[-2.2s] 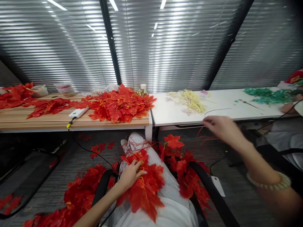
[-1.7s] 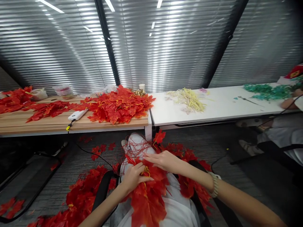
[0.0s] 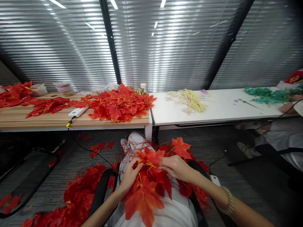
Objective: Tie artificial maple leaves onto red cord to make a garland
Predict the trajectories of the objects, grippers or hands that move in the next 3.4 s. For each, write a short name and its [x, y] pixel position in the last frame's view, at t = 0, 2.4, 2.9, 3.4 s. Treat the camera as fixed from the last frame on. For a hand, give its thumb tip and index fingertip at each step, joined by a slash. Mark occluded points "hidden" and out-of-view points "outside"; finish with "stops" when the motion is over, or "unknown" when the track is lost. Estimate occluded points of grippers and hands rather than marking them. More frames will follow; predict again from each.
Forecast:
bunch of red maple leaves: [146, 187] [151, 186] [150, 184] [147, 156]
red cord: [136, 146] [137, 147] [137, 147] [198, 148]
small red maple leaf sprig: [152, 158] [200, 141] [195, 143] [195, 139]
left hand: [143, 162]/[144, 163] [145, 172]/[146, 175] [149, 176]/[147, 176] [142, 137]/[140, 144]
right hand: [161, 167]/[163, 170] [206, 149]/[204, 150] [200, 151]/[197, 151] [199, 149]/[197, 148]

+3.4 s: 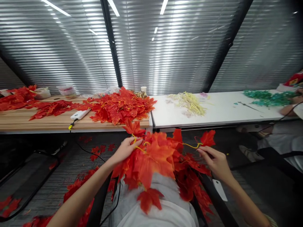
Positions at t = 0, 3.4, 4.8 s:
bunch of red maple leaves: [148, 159] [122, 100] hidden
red cord: [199, 151] [178, 113] [146, 117]
small red maple leaf sprig: [196, 142] [174, 110] [157, 98]
left hand: [143, 140]/[142, 146] [135, 96]/[137, 95] [144, 99]/[146, 100]
right hand: [200, 152]/[198, 151] [176, 115]/[176, 115] [152, 104]/[149, 106]

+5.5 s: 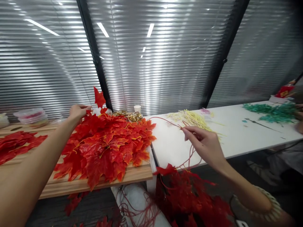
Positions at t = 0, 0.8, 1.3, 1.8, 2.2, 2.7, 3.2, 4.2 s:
red cord: [185, 142] [184, 123] [190, 127] [170, 142] [173, 147] [181, 154] [188, 160] [198, 156]
red-orange maple leaf sprig: [166, 170] [185, 164] [166, 157] [163, 183] [166, 190] [170, 190] [179, 189] [92, 106]
left hand: [91, 107]/[89, 108] [168, 160]/[175, 154] [167, 161]/[166, 161] [160, 150]/[160, 153] [162, 153]/[161, 151] [160, 155]/[157, 151] [167, 160]/[163, 159] [99, 103]/[101, 103]
right hand: [184, 131]/[180, 132] [186, 107]/[179, 107] [191, 118]/[189, 117] [166, 161]/[165, 160] [159, 158]/[159, 163] [159, 165]/[163, 169] [165, 170]/[171, 176] [198, 162]/[201, 166]

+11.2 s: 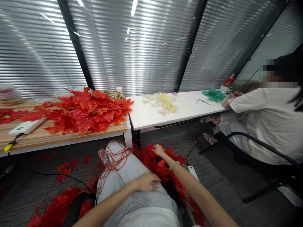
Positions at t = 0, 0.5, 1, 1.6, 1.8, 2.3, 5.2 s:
red maple leaf garland: [163, 167] [161, 158] [166, 150] [164, 158] [166, 159] [166, 163] hidden
left hand: [159, 186]/[163, 183] [141, 158]/[142, 156] [135, 153]/[135, 151] [142, 155]/[143, 156] [156, 155]/[155, 153] [161, 144]/[159, 151] [130, 142]/[132, 142]
right hand: [152, 149]/[154, 149] [168, 137]/[170, 141] [195, 123]/[195, 122] [178, 137]/[177, 138] [175, 138]/[175, 140] [171, 143]/[172, 146] unknown

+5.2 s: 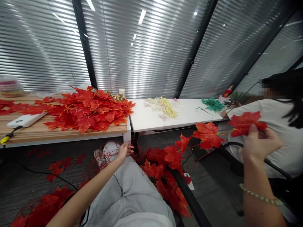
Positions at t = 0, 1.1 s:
red cord: [109, 156] [117, 156]
left hand: [129, 144]/[131, 144] [189, 143]/[187, 128]

